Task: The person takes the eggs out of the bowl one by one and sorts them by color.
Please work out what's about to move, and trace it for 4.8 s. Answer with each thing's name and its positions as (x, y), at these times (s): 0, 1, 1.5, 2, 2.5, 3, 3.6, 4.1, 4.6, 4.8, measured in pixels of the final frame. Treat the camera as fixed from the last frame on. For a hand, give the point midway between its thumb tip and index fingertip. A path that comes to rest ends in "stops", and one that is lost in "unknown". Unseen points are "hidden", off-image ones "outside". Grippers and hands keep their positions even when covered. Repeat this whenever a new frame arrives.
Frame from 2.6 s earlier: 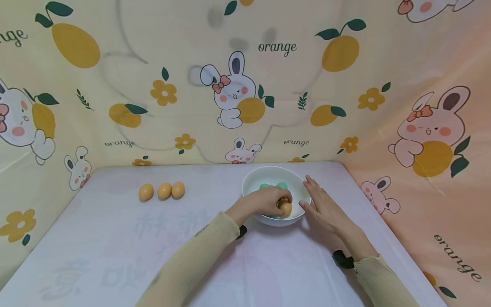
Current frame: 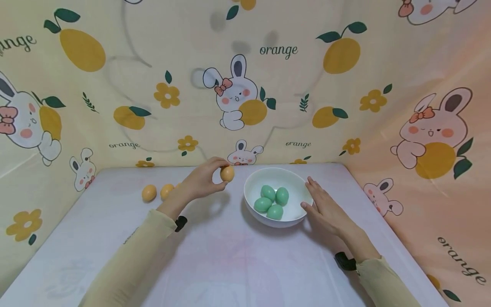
tan egg: (227, 173) (197, 186) (193, 189) stops
left hand: (232, 174) (204, 186) (200, 189) (200, 190) (200, 189) (201, 188) (217, 181) (239, 181) (266, 181) (276, 183)

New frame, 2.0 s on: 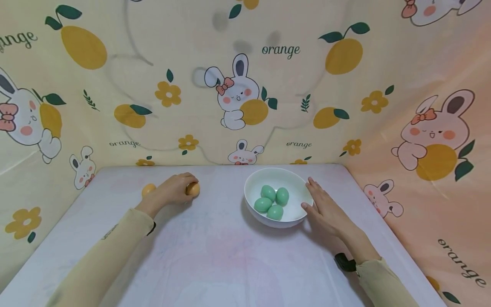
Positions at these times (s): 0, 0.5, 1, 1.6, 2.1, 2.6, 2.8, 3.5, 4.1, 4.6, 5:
left hand: (200, 189) (201, 189) (201, 188) (217, 180) (240, 180) (267, 181) (276, 183) (291, 189) (290, 194) stops

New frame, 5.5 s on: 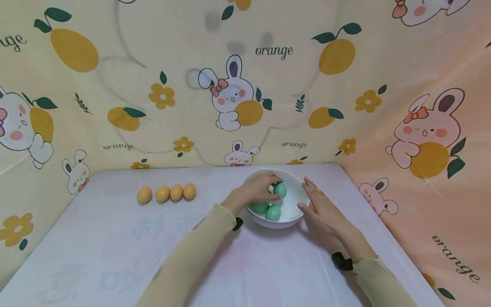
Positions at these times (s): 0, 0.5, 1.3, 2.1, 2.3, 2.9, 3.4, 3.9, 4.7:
green egg: (280, 190) (278, 184) (263, 181) (225, 190) (216, 194) (182, 207) (156, 218) (134, 225) (130, 227)
left hand: (287, 190) (284, 184) (269, 182) (231, 190) (222, 194) (189, 207) (162, 217) (143, 225) (138, 227)

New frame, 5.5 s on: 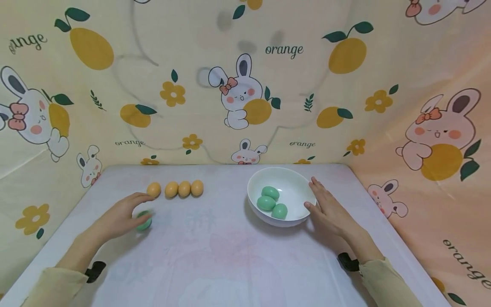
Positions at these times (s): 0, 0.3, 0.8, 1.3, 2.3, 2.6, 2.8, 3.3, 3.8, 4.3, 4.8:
green egg: (279, 211) (279, 211) (279, 211) (279, 211) (279, 211) (279, 211) (281, 210) (280, 209) (282, 208) (285, 203) (285, 199)
left hand: (158, 207) (175, 199) (206, 190) (238, 185) (286, 203) (290, 209) (289, 211) (288, 211) (289, 209) (292, 204) (292, 199)

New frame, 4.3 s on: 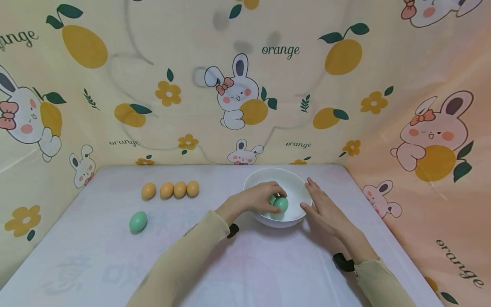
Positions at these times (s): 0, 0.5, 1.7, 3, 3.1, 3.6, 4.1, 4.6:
green egg: (281, 204) (281, 199) (239, 190) (181, 205) (178, 208) (163, 215) (157, 219) (153, 221)
left hand: (288, 204) (288, 200) (245, 191) (189, 206) (185, 207) (171, 215) (164, 218) (162, 220)

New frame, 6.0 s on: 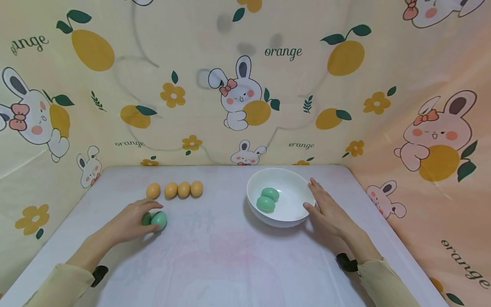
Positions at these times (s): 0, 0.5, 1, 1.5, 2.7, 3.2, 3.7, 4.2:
left hand: (167, 217) (182, 199) (217, 189) (253, 186) (280, 192) (284, 197) stops

